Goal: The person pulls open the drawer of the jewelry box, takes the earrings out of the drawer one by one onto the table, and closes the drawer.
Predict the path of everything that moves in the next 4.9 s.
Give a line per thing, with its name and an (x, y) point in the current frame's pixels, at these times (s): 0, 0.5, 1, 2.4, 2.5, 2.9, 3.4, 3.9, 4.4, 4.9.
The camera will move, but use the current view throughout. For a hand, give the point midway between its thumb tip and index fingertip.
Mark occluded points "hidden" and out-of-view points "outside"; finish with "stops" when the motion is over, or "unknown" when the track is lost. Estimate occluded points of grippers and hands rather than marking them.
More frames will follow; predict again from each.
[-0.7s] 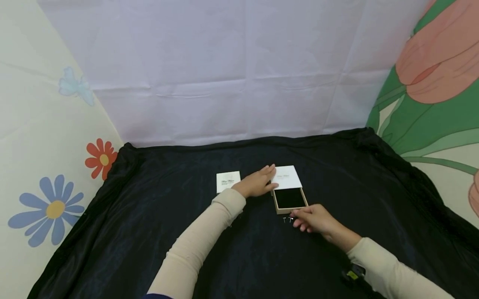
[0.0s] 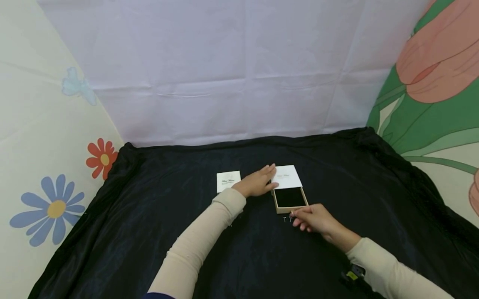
right hand: (295, 217) (295, 216) (294, 216) (294, 212) (294, 211) (294, 210) (293, 209) stops

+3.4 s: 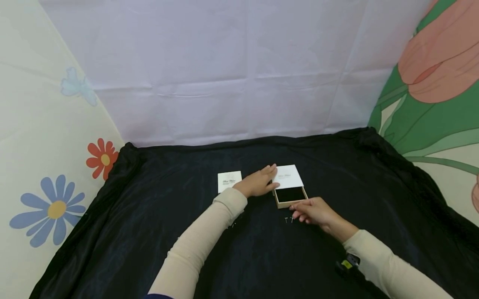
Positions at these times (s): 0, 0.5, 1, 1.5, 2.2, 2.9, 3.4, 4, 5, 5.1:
right hand: (295, 210) (294, 209) (294, 208) (293, 207) (293, 205) (291, 204) (291, 203) (290, 200) stops

